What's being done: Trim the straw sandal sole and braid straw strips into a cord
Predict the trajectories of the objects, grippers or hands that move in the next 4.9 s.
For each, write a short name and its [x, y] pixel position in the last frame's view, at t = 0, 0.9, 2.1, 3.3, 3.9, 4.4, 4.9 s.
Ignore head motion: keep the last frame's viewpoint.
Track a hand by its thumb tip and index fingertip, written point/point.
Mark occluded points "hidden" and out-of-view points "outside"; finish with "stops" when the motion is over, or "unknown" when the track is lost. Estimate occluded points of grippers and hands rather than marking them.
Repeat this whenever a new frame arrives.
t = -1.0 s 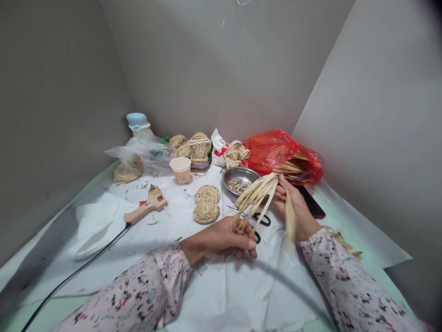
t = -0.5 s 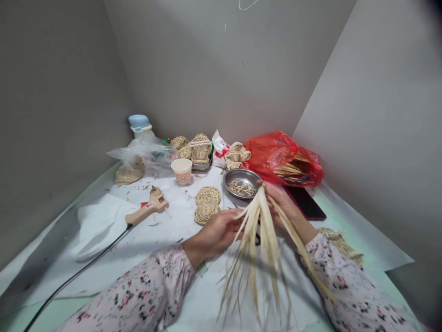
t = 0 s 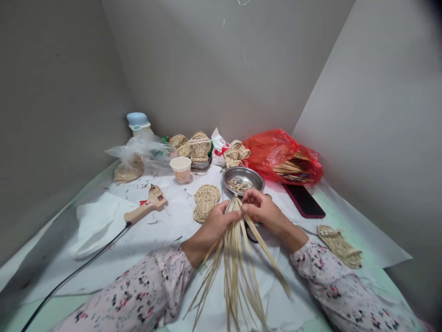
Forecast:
bundle of pale straw strips: [234, 233] [227, 232] [228, 234] [232, 235] [232, 233] [237, 232] [249, 212]
left hand: [247, 215]/[245, 206] [238, 208]/[236, 211] [238, 212]/[238, 211] [244, 210]/[241, 214] [247, 218]/[245, 218] [252, 226]/[250, 227] [258, 243]/[255, 237]
right hand: [241, 208]/[244, 203] [242, 206]/[241, 207] [240, 211]/[238, 205] [243, 212]/[239, 203] [239, 206]/[236, 203] [242, 200]/[240, 200] [262, 182]/[260, 188]

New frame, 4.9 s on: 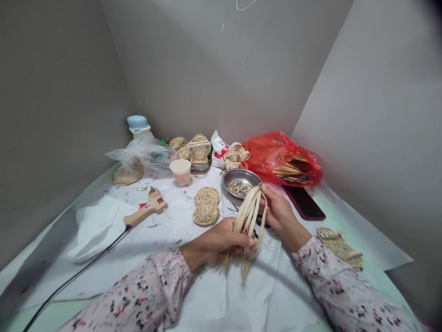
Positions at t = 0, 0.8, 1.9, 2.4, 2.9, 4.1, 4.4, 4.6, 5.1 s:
bundle of pale straw strips: [249, 215] [268, 213] [228, 234] stops
left hand: [258, 246]/[255, 241] [243, 232]/[252, 217] [241, 213]/[238, 213] [242, 211]/[239, 213] [243, 212]/[237, 222] [244, 216]/[242, 216] stops
right hand: [262, 185]/[260, 190] [266, 191]/[262, 195] [242, 210]/[244, 215] [243, 220]/[241, 212] [243, 213]/[240, 220] [243, 214]/[245, 214] [243, 216]/[244, 216] [243, 218]/[241, 214] [245, 218]/[244, 209]

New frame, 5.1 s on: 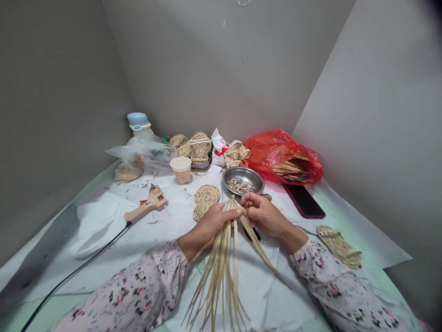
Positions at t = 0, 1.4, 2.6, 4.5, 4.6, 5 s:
bundle of pale straw strips: [228, 232] [226, 235] [294, 209] [308, 157] [249, 174] [257, 208]
left hand: [245, 211]/[240, 214] [245, 218]/[244, 218] [255, 237]/[261, 238] [218, 146]/[226, 156] [218, 147]/[226, 155] [241, 175]/[249, 186]
right hand: [244, 215]/[243, 207] [242, 203]/[236, 202] [283, 178]/[279, 186] [314, 103]/[291, 116] [284, 119]/[276, 130] [258, 164]/[256, 177]

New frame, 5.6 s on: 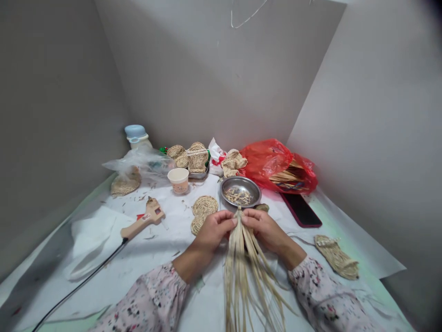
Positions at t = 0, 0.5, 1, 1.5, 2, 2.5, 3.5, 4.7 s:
left hand: [242, 221]/[238, 223] [241, 225]/[239, 224] [242, 227]/[239, 226] [246, 230]/[241, 225] [241, 222]/[237, 228] [243, 225]/[236, 231] [243, 224]/[240, 236] [239, 220]/[235, 232]
right hand: [242, 219]/[241, 223] [243, 218]/[246, 225] [242, 223]/[239, 221] [239, 226]/[239, 224] [241, 224]/[241, 224] [240, 226]/[242, 223] [239, 221]/[239, 219] [236, 226]/[238, 220]

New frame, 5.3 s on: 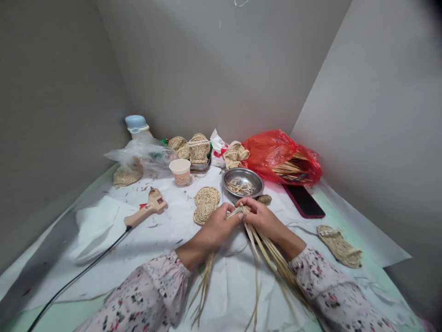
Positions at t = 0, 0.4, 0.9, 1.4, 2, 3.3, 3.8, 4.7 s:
bundle of pale straw strips: [249, 235] [250, 237] [248, 236] [248, 237] [241, 232] [243, 233] [237, 234] [247, 233]
left hand: [243, 214]/[238, 216] [240, 212]/[238, 224] [243, 214]/[241, 225] [242, 214]/[235, 226] [235, 204]/[225, 214] [236, 205]/[225, 216] [236, 211]/[227, 218] [235, 202]/[233, 216]
right hand: [241, 218]/[237, 209] [238, 214]/[236, 208] [239, 214]/[236, 208] [240, 220]/[236, 210] [240, 213]/[242, 216] [242, 212]/[244, 215] [240, 210]/[241, 214] [241, 207]/[244, 219]

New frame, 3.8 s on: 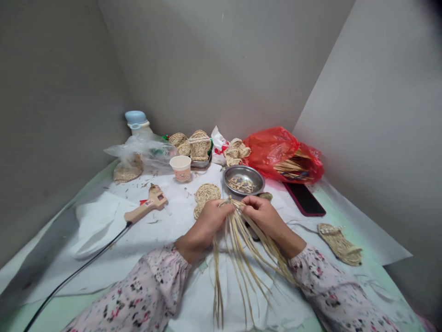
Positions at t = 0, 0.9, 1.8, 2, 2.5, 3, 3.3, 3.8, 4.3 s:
bundle of pale straw strips: [238, 231] [247, 230] [245, 228] [243, 228] [239, 229] [231, 227] [229, 225] stops
left hand: [236, 208]/[228, 215] [235, 199]/[233, 213] [233, 196]/[235, 208] [233, 196]/[233, 208] [238, 200]/[235, 210] [238, 202]/[234, 212] [234, 199]/[229, 209] [237, 200]/[239, 208] [232, 196]/[232, 204]
right hand: [240, 207]/[242, 211] [241, 203]/[244, 216] [244, 200]/[239, 216] [238, 207]/[237, 219] [245, 200]/[236, 198] [239, 204]/[239, 215] [242, 205]/[244, 219] [241, 204]/[234, 215] [240, 214]/[244, 213]

